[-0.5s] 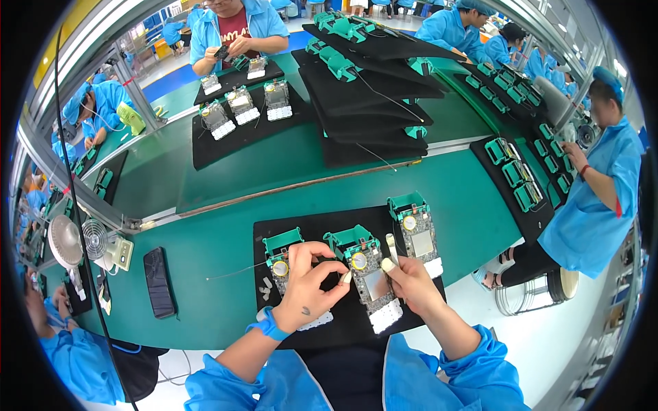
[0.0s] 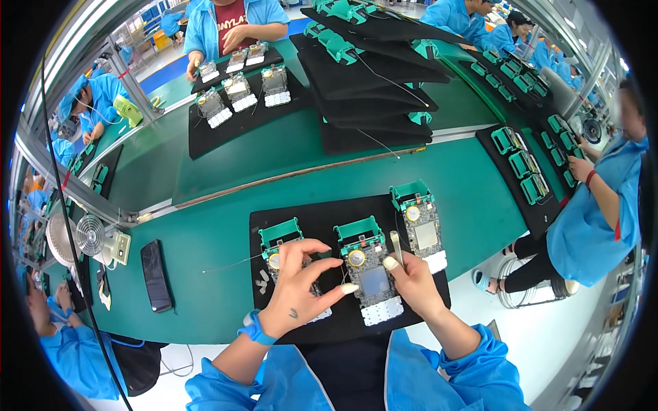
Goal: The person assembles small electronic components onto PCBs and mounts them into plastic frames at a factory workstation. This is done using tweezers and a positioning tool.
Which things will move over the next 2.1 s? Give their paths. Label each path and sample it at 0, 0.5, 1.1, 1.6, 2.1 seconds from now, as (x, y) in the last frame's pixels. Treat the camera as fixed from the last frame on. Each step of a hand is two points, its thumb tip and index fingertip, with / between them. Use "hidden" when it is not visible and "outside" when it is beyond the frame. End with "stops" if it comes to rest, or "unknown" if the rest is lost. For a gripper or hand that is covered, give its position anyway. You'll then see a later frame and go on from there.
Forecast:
slim metal positioning tool: (397, 248) (397, 250) (398, 261) (389, 275) (382, 272)
left hand: (345, 288)/(339, 269) (336, 292)/(331, 284) (338, 283)/(342, 270) (343, 297)/(351, 287) (359, 285)/(358, 276)
right hand: (384, 261)/(380, 267) (385, 262)/(382, 267) (393, 273)/(395, 257) (381, 282)/(381, 268) (375, 282)/(375, 268)

